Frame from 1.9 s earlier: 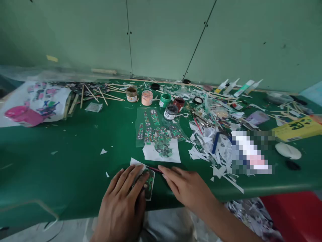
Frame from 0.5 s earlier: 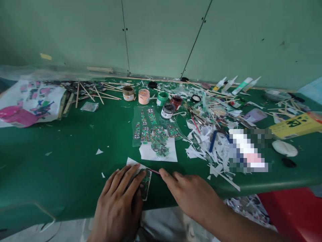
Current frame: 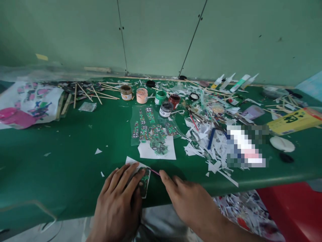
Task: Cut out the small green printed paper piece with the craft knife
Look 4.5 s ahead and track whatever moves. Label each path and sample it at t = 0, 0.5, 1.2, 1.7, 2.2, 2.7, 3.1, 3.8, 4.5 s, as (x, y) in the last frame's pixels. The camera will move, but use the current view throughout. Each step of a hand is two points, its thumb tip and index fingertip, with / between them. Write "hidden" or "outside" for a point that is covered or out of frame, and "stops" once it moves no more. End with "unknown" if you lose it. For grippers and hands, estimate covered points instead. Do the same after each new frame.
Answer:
pink craft knife: (156, 173) (169, 178) (155, 173) (154, 172) (157, 174) (159, 177) (161, 180) (160, 164) (158, 163)
left hand: (134, 187)/(145, 171) (131, 188)/(144, 171) (132, 184)/(148, 178) (133, 184)/(147, 177) (133, 184)/(147, 176) (135, 187)/(147, 176) (136, 187)/(148, 177) (136, 189)/(147, 181) (132, 189)/(147, 180)
right hand: (178, 190)/(159, 171) (184, 189)/(170, 177) (167, 177)/(156, 169) (168, 177)/(157, 169) (176, 183)/(160, 171) (180, 193)/(163, 175) (182, 198)/(166, 179) (160, 174)/(159, 164) (159, 177)/(159, 166)

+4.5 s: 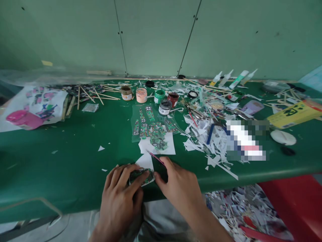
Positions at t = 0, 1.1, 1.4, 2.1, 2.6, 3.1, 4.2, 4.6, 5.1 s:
pink craft knife: (158, 159) (162, 167) (162, 168) (164, 169) (165, 171) (173, 172) (169, 168) (167, 171) (168, 174)
small green printed paper piece: (143, 174) (154, 174) (154, 173) (154, 173) (154, 174) (154, 174) (163, 178) stops
left hand: (133, 183)/(148, 175) (150, 181)/(157, 169) (151, 180)/(157, 170) (150, 180)/(157, 169) (151, 179)/(157, 169) (149, 180)/(155, 171) (159, 178)/(163, 172) (158, 178)/(160, 167) (158, 178)/(161, 168)
right hand: (160, 173)/(159, 162) (174, 171)/(162, 165) (173, 170)/(162, 164) (184, 181)/(167, 168) (188, 190)/(169, 169) (192, 184)/(179, 169) (182, 178)/(170, 167) (185, 191)/(170, 169) (186, 197)/(172, 173)

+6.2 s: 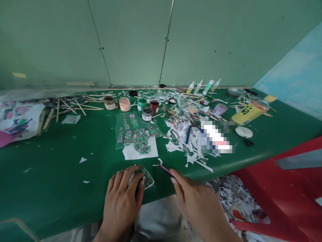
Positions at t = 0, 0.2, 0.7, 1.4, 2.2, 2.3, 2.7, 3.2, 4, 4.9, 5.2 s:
pink craft knife: (168, 171) (168, 164) (162, 164) (154, 168) (156, 162) (157, 161) (158, 159) (161, 159) (162, 159) (163, 155) (162, 155)
small green printed paper piece: (146, 179) (145, 177) (152, 174) (151, 175) (150, 176) (151, 176) (151, 175) (152, 174) (153, 173) (152, 176) (151, 178)
left hand: (140, 179)/(143, 174) (139, 179)/(144, 172) (147, 180)/(149, 171) (144, 181)/(147, 170) (144, 180)/(147, 170) (144, 181)/(147, 170) (143, 180)/(149, 170) (142, 180)/(151, 169) (142, 180)/(151, 168) (140, 182)/(151, 174) (138, 184)/(150, 176)
right hand: (178, 179)/(171, 171) (173, 169)/(166, 165) (166, 167)/(159, 162) (159, 171)/(150, 163) (162, 173)/(151, 163) (162, 170)/(151, 162) (162, 163)/(149, 161) (165, 163)/(153, 161) (173, 166)/(158, 161) (157, 161)/(160, 153) (157, 160)/(160, 156)

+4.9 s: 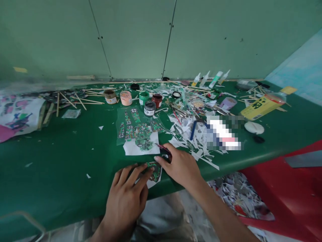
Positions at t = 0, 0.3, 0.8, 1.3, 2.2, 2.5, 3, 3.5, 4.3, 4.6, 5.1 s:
pink craft knife: (166, 151) (164, 152) (167, 151) (162, 159) hidden hidden hidden hidden hidden hidden hidden
small green printed paper piece: (153, 173) (152, 175) (153, 169) (153, 170) (155, 169) (157, 172) (157, 171) (158, 172) (159, 173) (159, 173) (160, 176)
left hand: (141, 179)/(153, 171) (139, 181)/(152, 173) (150, 177)/(150, 170) (148, 174)/(157, 168) (150, 174)/(156, 164) (151, 175)/(158, 167) (151, 176)/(156, 166) (153, 176)/(157, 165) stops
right hand: (159, 158)/(162, 150) (159, 157)/(162, 152) (170, 156)/(163, 147) (167, 162)/(157, 155) (168, 170)/(155, 155) (171, 173)/(157, 156) (174, 172)/(157, 157) (178, 176)/(161, 159) (185, 183)/(166, 162) (186, 185)/(167, 164) (188, 188)/(170, 167)

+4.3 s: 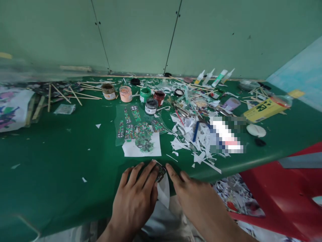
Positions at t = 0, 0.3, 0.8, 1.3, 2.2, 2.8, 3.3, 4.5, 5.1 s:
pink craft knife: hidden hidden hidden (167, 152) (163, 152) (168, 159) (160, 161) (170, 168) hidden
small green printed paper piece: (161, 177) (161, 177) (162, 180) (159, 179) (155, 182) (158, 176) (158, 176) (158, 176) (159, 180)
left hand: (154, 180)/(160, 168) (154, 179)/(159, 168) (154, 180)/(161, 169) (150, 182)/(158, 173) (144, 187)/(155, 179) (148, 179)/(154, 171) (146, 178)/(157, 167) (146, 178)/(156, 166) (152, 182)/(157, 170)
right hand: (187, 186)/(168, 164) (187, 188)/(168, 166) (190, 192)/(171, 170) (163, 159)/(167, 152) (162, 161)/(163, 155) (175, 164)/(166, 155) (168, 165)/(157, 157) (181, 171)/(169, 161) (169, 169)/(158, 160)

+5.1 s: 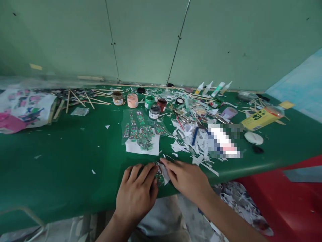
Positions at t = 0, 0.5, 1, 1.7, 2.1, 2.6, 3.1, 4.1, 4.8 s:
pink craft knife: hidden hidden hidden (184, 166) (179, 153) (160, 165) (159, 166) (180, 157) (169, 156)
small green printed paper piece: (159, 175) (160, 175) (160, 175) (161, 175) (160, 175) (159, 175) (158, 173) (150, 165) (153, 172)
left hand: (153, 177)/(158, 167) (152, 176)/(159, 166) (152, 177)/(159, 167) (151, 177)/(159, 170) (153, 178)/(158, 170) (152, 176)/(155, 167) (153, 175)/(155, 166) (138, 166)/(146, 157) (143, 170)/(148, 163)
right hand: (170, 168)/(160, 159) (169, 165)/(160, 158) (179, 172)/(165, 161) (188, 172)/(181, 163) (181, 158)/(177, 148) (168, 171)/(158, 160) (169, 174)/(160, 160) (227, 138)/(221, 136) (170, 157)/(167, 152)

